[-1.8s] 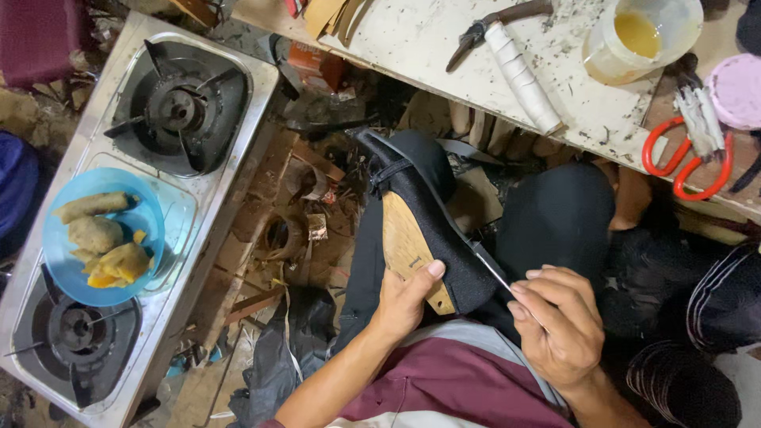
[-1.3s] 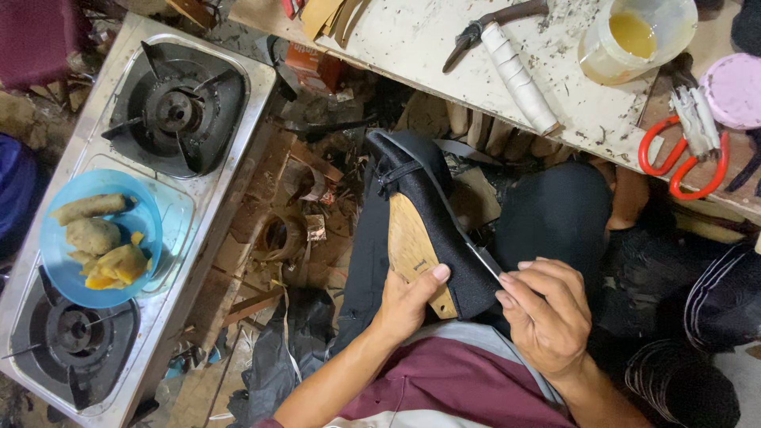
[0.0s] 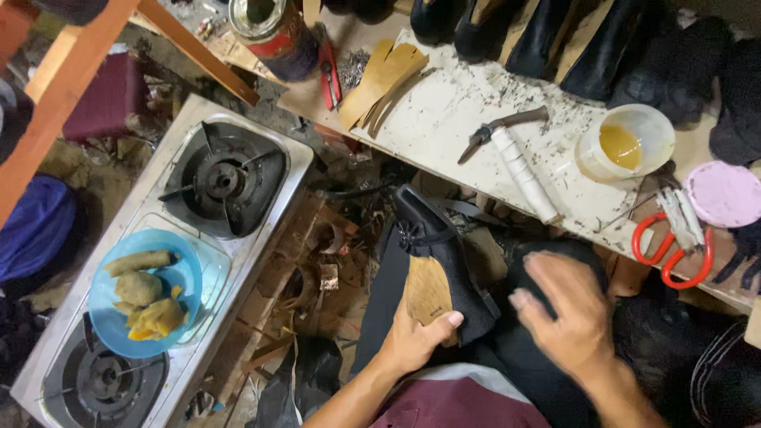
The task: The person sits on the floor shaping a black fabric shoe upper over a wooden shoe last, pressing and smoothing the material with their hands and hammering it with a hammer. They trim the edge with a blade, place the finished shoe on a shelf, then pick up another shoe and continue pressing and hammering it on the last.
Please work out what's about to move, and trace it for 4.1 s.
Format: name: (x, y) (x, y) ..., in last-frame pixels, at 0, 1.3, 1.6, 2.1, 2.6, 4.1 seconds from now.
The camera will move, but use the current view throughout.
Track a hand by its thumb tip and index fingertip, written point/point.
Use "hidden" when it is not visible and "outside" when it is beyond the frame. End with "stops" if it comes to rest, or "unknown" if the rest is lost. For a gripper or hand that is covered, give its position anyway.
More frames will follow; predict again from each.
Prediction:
black bow shoe with sole on wooden last: (440, 271) (524, 290) (505, 284) (497, 327) (484, 313) (501, 330)
hammer with white wrapped handle: (517, 163) (517, 163) (517, 163) (517, 163) (543, 181) (589, 371)
left hand: (454, 317)/(438, 273) (478, 291)/(471, 261) (473, 301)/(455, 243) (486, 351)/(491, 280) (482, 274)/(485, 251) (510, 298)/(505, 280)
right hand: (518, 294)/(532, 263) (582, 329)/(521, 294) (534, 360)/(534, 277) (524, 258)/(521, 238) (536, 201)/(553, 165) (538, 351)/(537, 331)

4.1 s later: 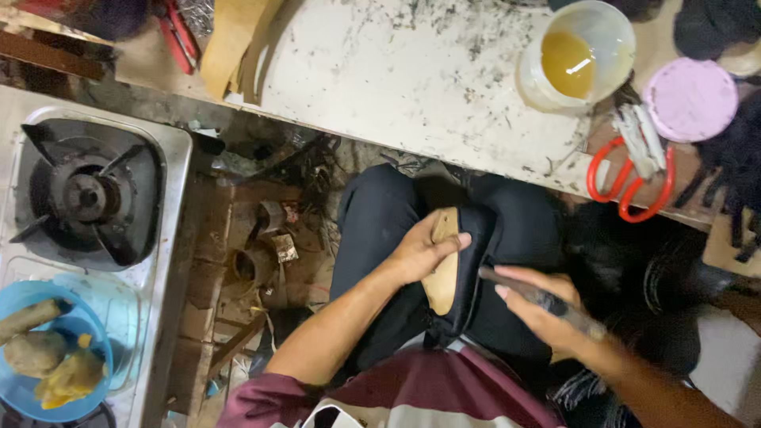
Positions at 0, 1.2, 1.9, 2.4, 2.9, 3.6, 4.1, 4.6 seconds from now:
black bow shoe with sole on wooden last: (459, 271) (386, 282) (421, 288) (439, 298) (463, 276) (437, 284) (416, 293) (415, 294)
hammer with white wrapped handle: (547, 302) (455, 93) stops
left hand: (463, 238)/(459, 216) (362, 252)/(361, 216) (408, 271)/(404, 227) (430, 289)/(421, 234) (451, 299)/(443, 228) (426, 278)/(412, 221) (415, 257)/(409, 211) (408, 254)/(406, 211)
right hand: (497, 288)/(494, 266) (424, 218)/(418, 185) (461, 260)/(456, 225) (488, 248)/(480, 213) (514, 243)/(502, 189) (482, 234)/(464, 187) (456, 252)/(442, 203) (450, 260)/(438, 204)

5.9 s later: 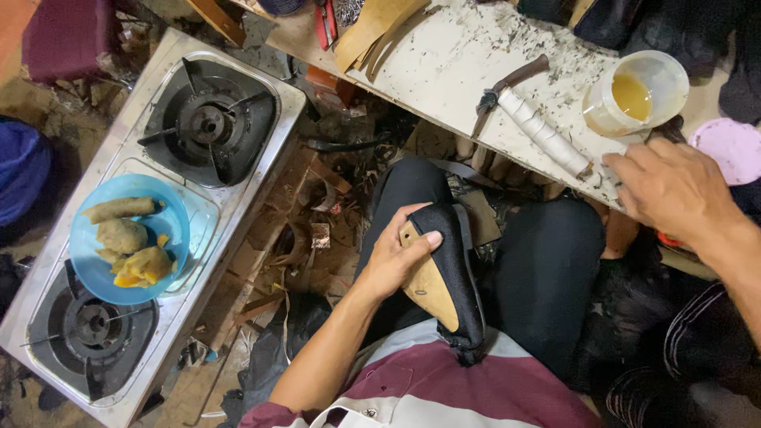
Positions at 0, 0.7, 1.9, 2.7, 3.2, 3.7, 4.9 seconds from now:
black bow shoe with sole on wooden last: (442, 276) (442, 283) (449, 288) (453, 286) (450, 281) (448, 280) (451, 291)
thin metal rod tool: hidden (702, 136) (689, 98) (506, 259) (491, 258) (482, 265) (598, 218)
left hand: (437, 238)/(433, 210) (428, 244)/(425, 217) (428, 253)/(423, 227) (434, 252)/(429, 218) stops
right hand: (626, 186)/(614, 163) (702, 133)/(697, 137) (684, 101)/(683, 98) (505, 270)/(509, 258) (485, 266)/(491, 256) (480, 281)/(484, 269) (598, 222)/(600, 216)

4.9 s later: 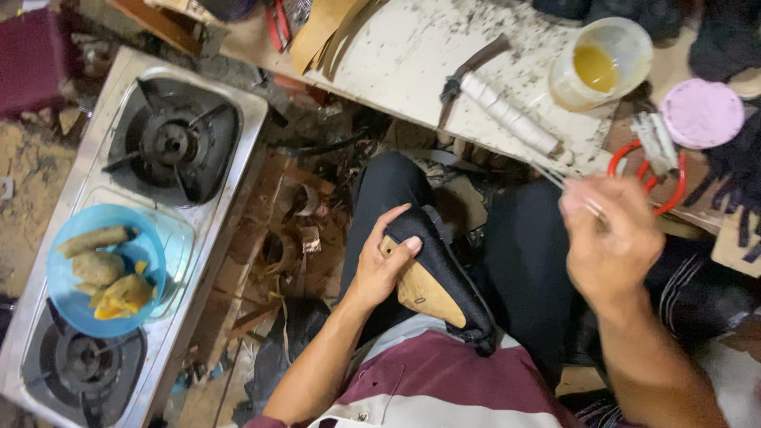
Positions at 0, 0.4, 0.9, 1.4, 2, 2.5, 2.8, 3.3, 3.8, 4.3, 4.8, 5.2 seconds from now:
thin metal rod tool: (567, 190) (613, 68) (646, 67) (560, 185) (465, 257) (458, 265) (464, 255) (451, 241) (456, 257) (476, 265) (544, 195) (599, 140)
left hand: (415, 244)/(410, 211) (413, 245)/(408, 211) (413, 245)/(409, 212) (415, 241)/(410, 208) (416, 241)/(410, 208) (415, 240)/(409, 209) (418, 241)/(412, 209) (419, 241)/(413, 209) (419, 239)/(414, 210) (415, 241)/(412, 210) (419, 239)/(416, 207) (429, 239)/(424, 204)
right hand: (572, 194)/(573, 188) (618, 65)/(621, 58) (669, 68)/(671, 61) (613, 192)/(606, 193) (471, 270)/(473, 258) (469, 290)/(471, 274) (475, 277)/(476, 265) (461, 263)/(461, 249) (467, 281)/(467, 268) (498, 283)/(496, 272) (612, 158)/(625, 125) (487, 228)/(457, 192)

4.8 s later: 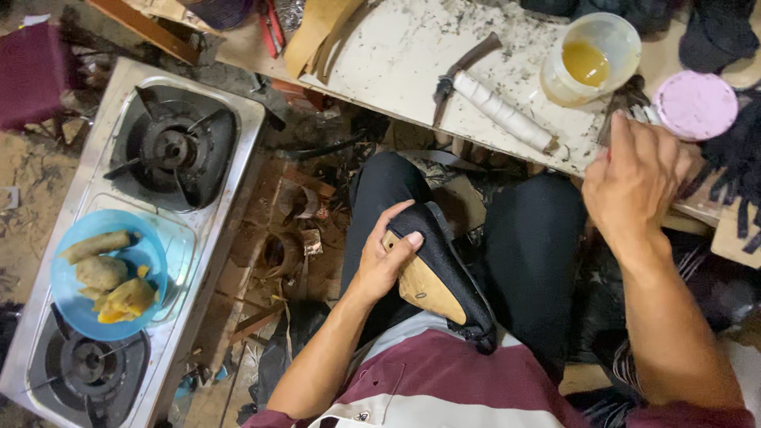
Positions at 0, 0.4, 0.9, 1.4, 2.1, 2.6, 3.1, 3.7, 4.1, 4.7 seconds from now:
black bow shoe with sole on wooden last: (438, 276) (444, 273) (451, 274) (450, 277) (440, 273) (436, 265) (452, 258) (492, 255) (463, 223) (504, 180)
thin metal rod tool: (542, 194) (596, 139) stops
left hand: (417, 238)/(413, 206) (426, 237)/(421, 203) (439, 239)/(434, 205) (435, 234)/(431, 204) (418, 239)/(419, 207) (406, 228)/(404, 198) (397, 219)/(396, 191) (434, 240)/(410, 185) (450, 254)/(449, 200) (480, 224)/(479, 177)
right hand: (606, 153)/(618, 120) (483, 225)/(452, 190) (491, 239)/(461, 209) (489, 262)/(470, 241) (519, 360)/(519, 354) (547, 336)/(548, 334) (494, 308)/(533, 269) (543, 283)/(586, 231) (562, 240)/(566, 195) (461, 287)/(499, 229)

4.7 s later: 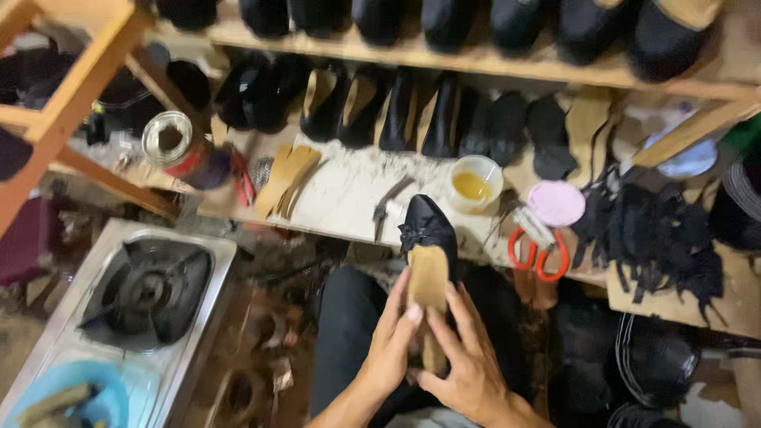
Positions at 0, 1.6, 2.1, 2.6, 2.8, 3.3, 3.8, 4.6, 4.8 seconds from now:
left hand: (416, 308)/(411, 272) (412, 310)/(410, 296) (406, 310)/(405, 297) (405, 307)/(403, 294) (402, 303)/(401, 294) (399, 310)/(398, 299) (408, 316)/(403, 293) (433, 388)/(420, 333) (436, 390)/(421, 336)

